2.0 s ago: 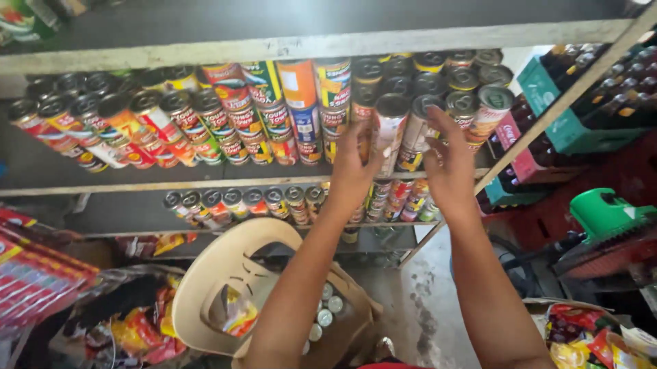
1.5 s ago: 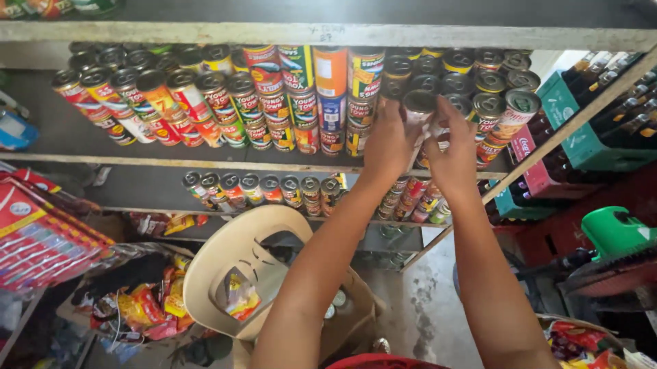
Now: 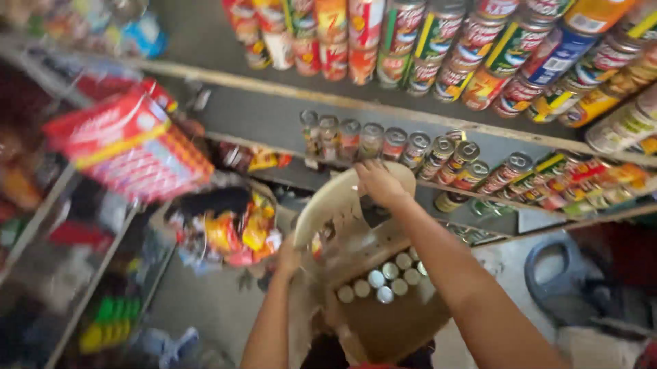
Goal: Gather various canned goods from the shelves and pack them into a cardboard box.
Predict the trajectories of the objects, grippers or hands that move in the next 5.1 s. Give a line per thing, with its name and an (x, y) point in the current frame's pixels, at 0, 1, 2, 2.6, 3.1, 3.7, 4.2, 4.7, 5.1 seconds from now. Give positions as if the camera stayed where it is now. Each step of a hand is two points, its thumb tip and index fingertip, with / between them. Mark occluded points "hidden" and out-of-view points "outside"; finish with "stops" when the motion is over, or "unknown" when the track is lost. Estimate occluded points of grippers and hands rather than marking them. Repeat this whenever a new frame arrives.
beige plastic chair: (349, 220) (424, 234) (449, 219) stops
open cardboard box: (390, 297) (405, 319) (428, 313) stops
yellow and white can: hidden hidden (551, 158) (560, 161) (520, 210) (401, 295) (376, 283) (385, 274) (394, 280)
small red can: hidden hidden (601, 164) (598, 166) (579, 225) (437, 299) (396, 289) (408, 285) (408, 285)
left hand: (302, 239)/(301, 223) (366, 221)/(378, 208) (556, 165)/(550, 140) (553, 173)/(559, 146) (510, 232)/(506, 199) (401, 306)/(406, 284) (378, 295)/(382, 282) (399, 278)/(404, 264) (427, 168)/(429, 139)
right hand: (352, 184)/(353, 160) (462, 207)/(468, 200) (583, 175)/(605, 159) (573, 179)/(588, 178) (549, 238)/(579, 240) (432, 308)/(434, 288) (393, 304)/(394, 293) (414, 276)/(415, 263) (447, 171)/(463, 138)

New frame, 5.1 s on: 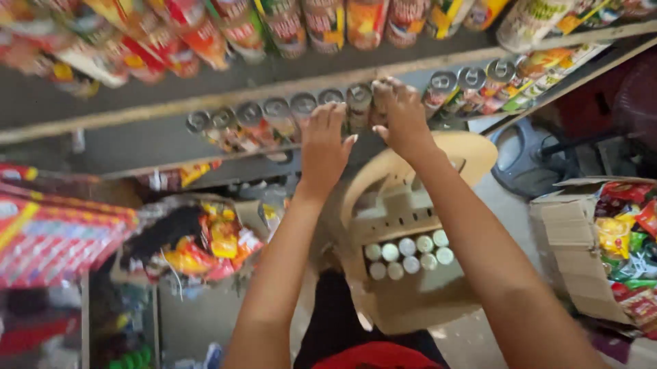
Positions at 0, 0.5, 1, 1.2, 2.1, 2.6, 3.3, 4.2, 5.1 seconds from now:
small silver-topped can: (331, 106) (339, 122) (353, 126) (370, 188) (405, 270) (394, 275) hidden hidden hidden
black and yellow can: (383, 100) (388, 123) (392, 113) (413, 171) (426, 267) (406, 271) (406, 271) (406, 271) hidden
orange and white can: hidden hidden hidden hidden hidden hidden (229, 120) (246, 125) (347, 237)
red and white can: hidden hidden hidden hidden hidden hidden (287, 116) (274, 125) (401, 278)
left hand: (353, 140)/(342, 106) (341, 118)/(343, 101) (345, 140)/(351, 108) (366, 208)/(369, 172) (412, 279)/(412, 269) (402, 278)/(405, 254) (254, 137)/(243, 105) (257, 124)/(251, 120) (335, 250)/(345, 220)
right hand: (378, 130)/(380, 88) (382, 128)/(388, 117) (398, 139)/(396, 99) (423, 195)/(423, 157) (438, 273)/(420, 254) (442, 266)/(440, 244) (294, 141)/(293, 99) (295, 144)/(288, 112) (404, 292)/(405, 265)

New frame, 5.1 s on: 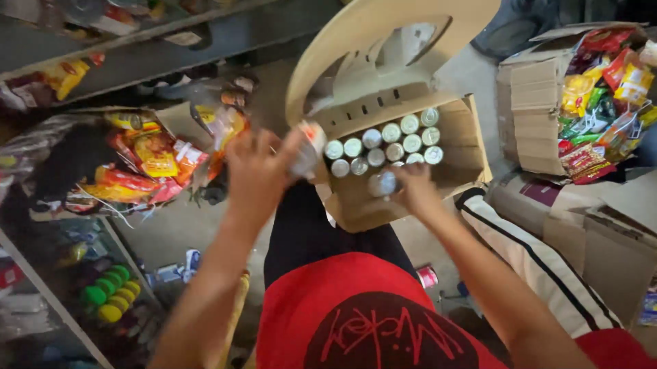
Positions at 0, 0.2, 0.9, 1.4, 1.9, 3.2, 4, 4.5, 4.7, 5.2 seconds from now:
orange and white can: (307, 149) (337, 188) (361, 187) (369, 184) (387, 187) (359, 177) hidden hidden hidden hidden
red and white can: (383, 184) (363, 194) (387, 157) (399, 158) (399, 158) (399, 158) hidden hidden hidden hidden
small reddish pull-tab can: hidden hidden hidden hidden hidden hidden (85, 32) (51, 50) (97, 148) (283, 193)
orange-red can: hidden hidden hidden hidden hidden hidden (119, 18) (113, 29) (102, 37) (265, 135)
left hand: (296, 169)/(298, 127) (338, 206)/(338, 171) (351, 197)/(371, 179) (378, 196)/(387, 171) (393, 193)/(390, 180) (355, 174)/(356, 175) (117, 84)/(92, 72) (85, 63)/(21, 29) (137, 160)/(95, 143) (297, 205)/(276, 175)
right hand: (388, 197)/(386, 169) (368, 207)/(363, 179) (384, 166)/(382, 152) (381, 198)/(379, 169) (442, 168)/(446, 146) (412, 172)/(408, 168) (256, 76)/(231, 52) (146, 49)/(100, 3) (144, 61)/(89, 11) (313, 149)/(296, 114)

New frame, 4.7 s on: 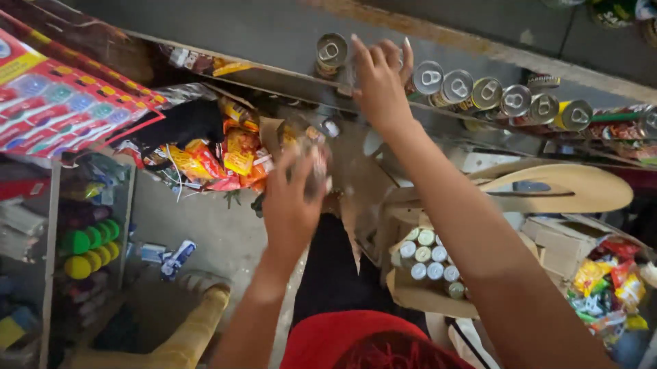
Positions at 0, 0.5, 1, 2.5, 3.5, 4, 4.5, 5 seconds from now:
small reddish pull-tab can: (306, 159) (425, 276) (442, 273) hidden hidden hidden hidden hidden
orange-red can: (364, 70) (485, 242) (485, 302) hidden hidden hidden hidden hidden
dark gold-topped can: (331, 54) hidden hidden (331, 61) (476, 314) (447, 289) (424, 283) (415, 306)
small silver pull-tab can: (395, 67) hidden hidden (397, 76) (504, 314) (486, 312) (458, 321) (458, 321)
left hand: (326, 184)/(313, 156) (431, 294)/(432, 259) (438, 292)/(449, 281) (345, 80)/(343, 30) (466, 325)/(476, 300) (446, 297)/(453, 285) (428, 282)/(431, 272) (456, 226)/(466, 213)
right hand: (358, 92)/(358, 39) (480, 256)/(504, 230) (478, 308)/(476, 286) (396, 93)/(402, 51) (490, 317)/(502, 296) (462, 312)/(468, 289) (459, 297)/(460, 282) (544, 244)/(556, 235)

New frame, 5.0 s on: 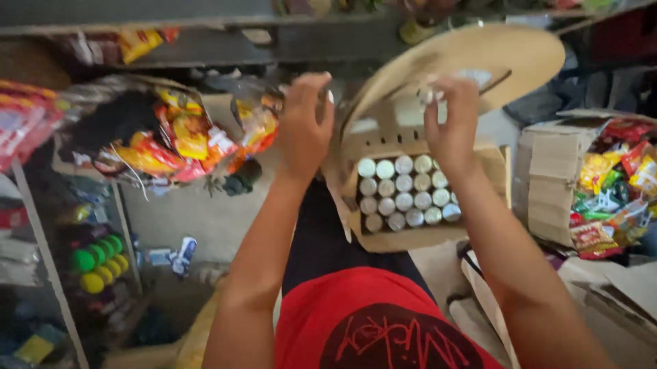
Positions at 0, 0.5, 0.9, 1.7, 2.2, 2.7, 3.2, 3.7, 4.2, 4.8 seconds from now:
pair of silver-topped cans: hidden (307, 14) (308, 15) (301, 11) (290, 37) (385, 186) (432, 177) (430, 176) (435, 177) (442, 178)
pair of dark yellow-trimmed cans: hidden (376, 16) (375, 15) (368, 16) (372, 10) (472, 145) (480, 174) (477, 169) (487, 177) (487, 177)
pair of red and yellow cans: outside outside outside outside outside hidden hidden hidden hidden (445, 18)
pair of green and red cans: hidden outside outside outside outside hidden hidden hidden hidden (528, 2)
left hand: (330, 100)/(328, 79) (335, 46)/outside (331, 50)/outside (318, 39)/outside (309, 68)/(297, 14) (391, 212)/(400, 171) (443, 202)/(453, 177) (430, 192)/(442, 165) (448, 168)/(459, 150) (458, 45)/outside
right hand: (430, 101)/(430, 83) (366, 42)/(354, 1) (374, 22)/outside (363, 28)/outside (365, 38)/outside (474, 182)/(481, 135) (470, 192)/(470, 166) (474, 184)/(474, 157) (513, 162)/(536, 136) (516, 20)/outside

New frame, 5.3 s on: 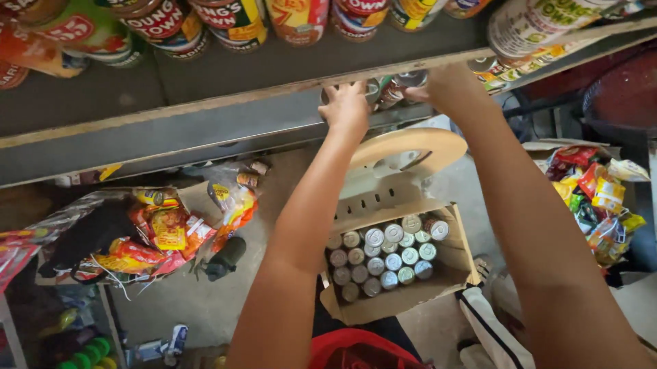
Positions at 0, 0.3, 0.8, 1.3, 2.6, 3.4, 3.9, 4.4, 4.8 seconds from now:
pair of red and yellow cans: (349, 94) (342, 90) (343, 226) (338, 237) (344, 242) stops
pair of green and red cans: (419, 82) (422, 81) (425, 215) (405, 256) (416, 244) stops
bunch of green and white cans: hidden hidden hidden hidden hidden hidden (332, 184) (346, 275) (339, 258)
pair of Young's Town cans: hidden hidden hidden hidden (419, 79) (396, 93) (439, 143) (392, 278) (372, 255)
left hand: (370, 112)/(365, 81) (362, 116)/(355, 76) (359, 258)/(362, 217) (354, 260)/(357, 235) (344, 73)/(342, 58) (355, 52)/(351, 27) (344, 203)/(307, 177) (352, 289)/(351, 264) (350, 267)/(339, 244)
right hand: (421, 94)/(412, 81) (407, 99)/(424, 53) (431, 245)/(425, 203) (403, 268)/(397, 245) (429, 129)/(438, 81) (389, 96)/(395, 83) (411, 167)/(451, 141) (382, 292)/(382, 266) (367, 263)/(363, 243)

